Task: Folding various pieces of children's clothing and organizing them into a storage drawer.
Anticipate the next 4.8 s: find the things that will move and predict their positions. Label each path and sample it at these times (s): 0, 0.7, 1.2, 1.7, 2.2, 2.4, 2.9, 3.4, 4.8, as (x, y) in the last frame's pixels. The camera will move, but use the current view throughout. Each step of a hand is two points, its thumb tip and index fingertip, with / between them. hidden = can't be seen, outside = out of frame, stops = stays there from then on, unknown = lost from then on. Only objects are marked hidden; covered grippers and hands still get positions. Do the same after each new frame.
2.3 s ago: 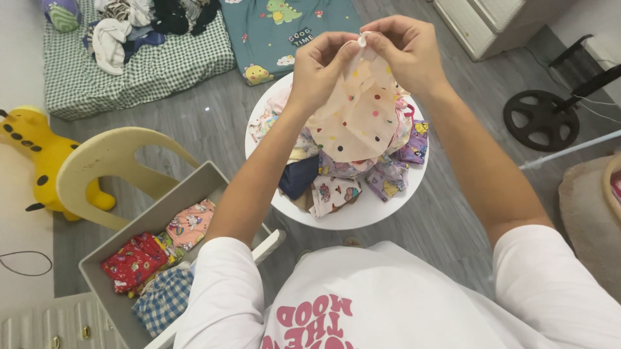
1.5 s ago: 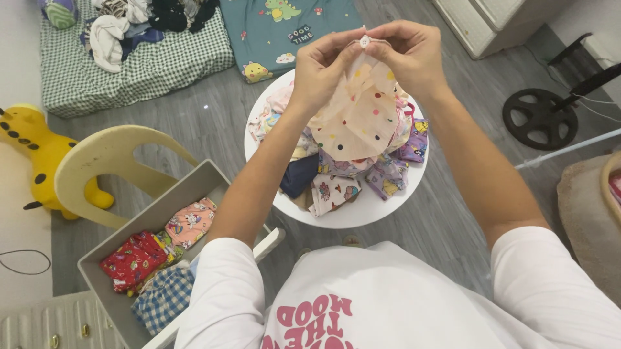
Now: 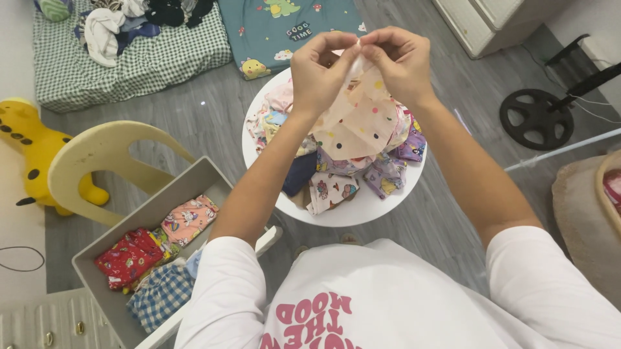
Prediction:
cream polka-dot dress: (357, 111) (355, 114) (355, 114) (356, 116) (354, 99) (352, 92) (370, 83) (358, 56) (358, 74)
left hand: (355, 48)/(352, 38) (354, 66)/(354, 20) (352, 62)/(351, 36) (357, 56)/(357, 34) (312, 53)/(317, 40) (302, 43)/(294, 32) (314, 32)/(318, 5) outside (306, 49)/(301, 40)
right hand: (365, 46)/(364, 42) (360, 64)/(369, 22) (359, 62)/(367, 27) (362, 47)/(373, 30) (401, 45)/(394, 30) (415, 39)/(426, 35) (428, 18)/(429, 9) (407, 45)/outside (428, 45)/(427, 29)

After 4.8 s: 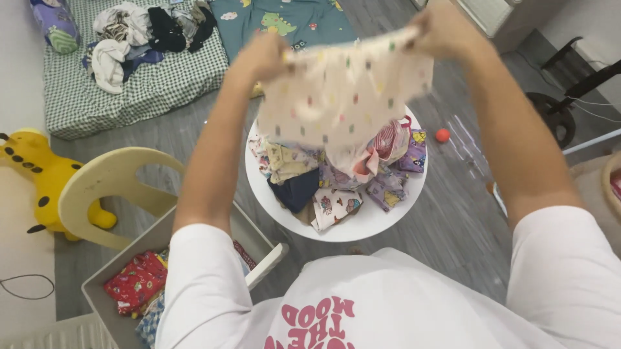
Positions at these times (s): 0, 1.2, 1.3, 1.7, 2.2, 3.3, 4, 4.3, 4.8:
cream polka-dot dress: (344, 89) (339, 95) (341, 88) (341, 93) (349, 98) (339, 110) (337, 116) (340, 113) (342, 102)
left hand: (292, 69)/(287, 61) (299, 114)/(297, 85) (296, 100)/(291, 65) (303, 92)/(292, 72) (300, 135)/(294, 119) (278, 124)/(276, 130) (290, 124)/(280, 142) (301, 119)/(304, 117) (301, 91)/(286, 100)
right hand: (409, 58)/(407, 43) (375, 82)/(372, 78) (378, 69)/(374, 66) (374, 76)/(382, 78) (406, 128)/(405, 108) (390, 114)/(397, 108) (388, 92)/(388, 99) (380, 108)/(377, 105) (377, 74)/(374, 85)

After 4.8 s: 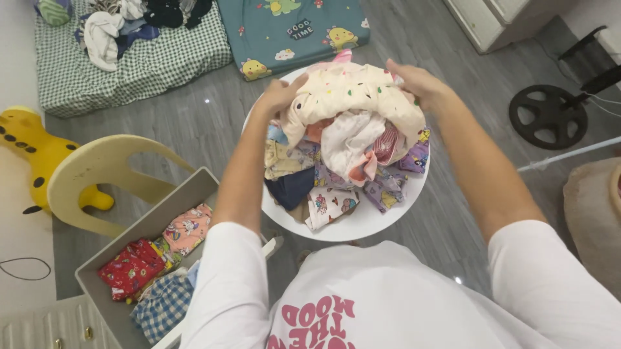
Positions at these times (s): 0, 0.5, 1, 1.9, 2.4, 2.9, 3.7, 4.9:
cream polka-dot dress: (349, 92) (341, 87) (355, 105) (261, 136) (201, 251) (159, 276) (201, 246) (205, 246)
left hand: (306, 78)/(290, 86) (291, 108)/(295, 93) (319, 70)/(317, 68) (271, 151)/(203, 108) (183, 247)/(144, 208) (143, 275)/(127, 249) (187, 252)/(185, 243) (210, 257)/(198, 237)
right hand: (389, 63)/(384, 75) (396, 104)/(390, 82) (397, 69)/(400, 71) (260, 99)/(259, 101) (183, 181)/(174, 177) (150, 256)/(143, 250) (209, 234)/(207, 228) (227, 242)/(213, 231)

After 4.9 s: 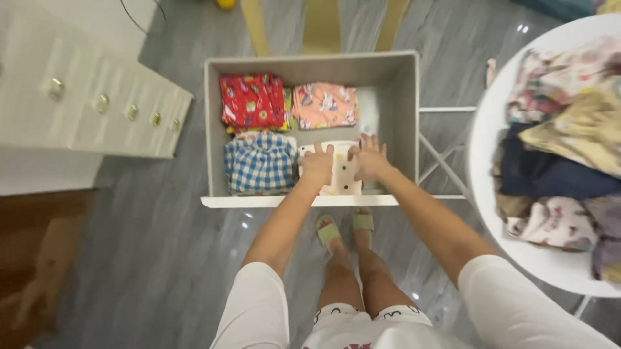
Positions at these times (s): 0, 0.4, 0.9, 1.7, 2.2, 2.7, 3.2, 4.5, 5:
cream polka-dot dress: (335, 168) (329, 182) stops
small white garment: outside outside outside outside outside outside (586, 253) outside outside
left hand: (328, 180)/(330, 150) (425, 158)/(420, 136) outside outside outside outside outside outside outside
right hand: (357, 182)/(350, 158) (421, 155)/(423, 146) outside outside outside outside (596, 272)/(593, 248) outside unknown

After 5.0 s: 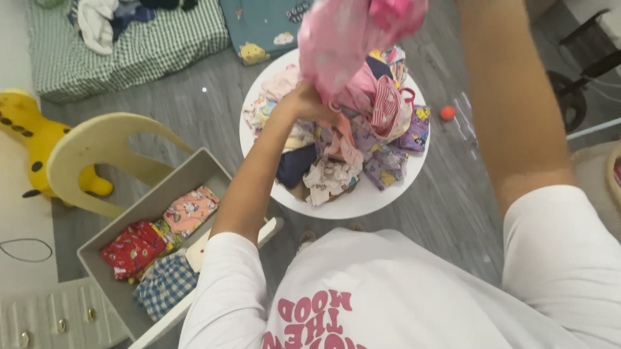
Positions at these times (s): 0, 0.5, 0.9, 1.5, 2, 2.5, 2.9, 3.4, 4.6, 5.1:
pink cartoon-print shirt: (355, 37) (357, 27) (369, 59) (351, 96) (351, 91) (347, 81) (350, 89) (351, 93) (372, 90) (354, 83)
left hand: (333, 125)/(325, 85) (277, 19)/(287, 24) (245, 8)/outside (364, 137)/(363, 128) (362, 151)/(358, 145) (358, 89)/(362, 82) (348, 77)/(346, 70) (353, 87)/(354, 69) (348, 99)/(374, 79) (365, 154)/(368, 146)

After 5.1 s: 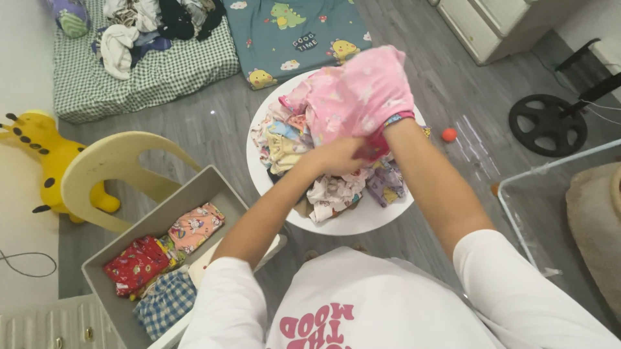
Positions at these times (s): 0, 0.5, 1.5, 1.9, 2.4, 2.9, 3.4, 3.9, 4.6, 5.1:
pink cartoon-print shirt: (357, 95) (348, 82) (348, 80) (362, 63) (350, 89) (352, 84) (351, 98) (350, 90) (359, 95) (348, 86)
left hand: (366, 165)/(370, 157) (390, 135)/(396, 138) (280, 38)/(297, 30) (280, 49)/(293, 48) (339, 77)/(341, 64) (286, 51)/(263, 38) (346, 89)/(340, 70) (289, 68)/(279, 72) (360, 82)/(351, 71) (324, 57)/(313, 56)
right hand: (359, 78)/(368, 79) (372, 89)/(378, 89) (385, 74)/(373, 80) (468, 20)/(415, 22) (359, 82)/(361, 62) (382, 61)/(387, 42) (361, 68)/(353, 57) (419, 49)/(407, 41) (376, 68)/(364, 61) (428, 21)/(428, 10)

